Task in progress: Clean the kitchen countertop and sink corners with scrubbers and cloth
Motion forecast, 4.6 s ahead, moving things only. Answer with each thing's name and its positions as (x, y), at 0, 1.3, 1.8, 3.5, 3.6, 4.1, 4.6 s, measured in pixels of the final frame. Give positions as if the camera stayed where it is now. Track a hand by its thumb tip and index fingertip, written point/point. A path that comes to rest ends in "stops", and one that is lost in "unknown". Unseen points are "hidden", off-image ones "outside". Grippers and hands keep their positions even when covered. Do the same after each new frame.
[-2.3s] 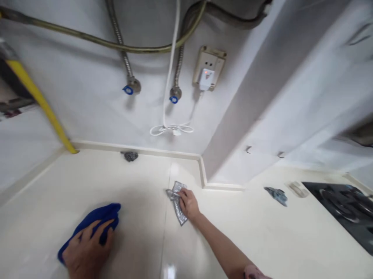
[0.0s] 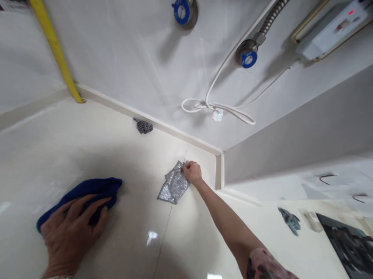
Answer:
silver mesh scouring cloth: (174, 184) (206, 186) stops
steel wool scrubber: (144, 126) (148, 151) (179, 163) (182, 170) (179, 179) (184, 147) (183, 181)
right hand: (183, 168)/(183, 169) (147, 158)/(148, 147) (178, 162)/(179, 161) (178, 173)/(181, 169) (177, 180)/(180, 175) (182, 147)/(186, 146) (180, 184)/(181, 178)

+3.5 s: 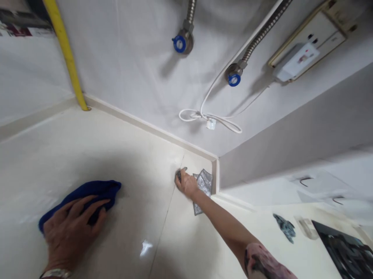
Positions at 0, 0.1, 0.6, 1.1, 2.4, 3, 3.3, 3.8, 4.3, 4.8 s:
steel wool scrubber: (180, 175) (177, 184) (183, 154) (180, 186) (178, 185) (177, 179) (184, 158) (169, 217) (170, 182) (156, 261)
blue cloth: (83, 201) (83, 202) (82, 201) (83, 202) (81, 204) (87, 200) (91, 200) (85, 202) (86, 201) (87, 203)
right hand: (176, 178)/(179, 175) (175, 185)/(178, 181) (181, 153)/(184, 153) (178, 189)/(179, 184) (182, 191)/(187, 176) (175, 181)/(175, 180) (181, 158)/(184, 158) (168, 220)/(169, 211) (168, 185)/(169, 183) (153, 270)/(153, 254)

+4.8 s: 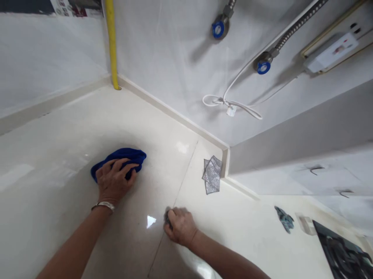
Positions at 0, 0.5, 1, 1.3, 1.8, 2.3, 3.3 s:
steel wool scrubber: (168, 216) (190, 149) (192, 157) (195, 147) (192, 157) (193, 156) (197, 144)
right hand: (166, 221)/(166, 212) (188, 151)/(190, 152) (191, 159)/(192, 158) (194, 149)/(195, 147) (191, 158)/(191, 157) (190, 157)/(191, 155) (198, 145)/(194, 143)

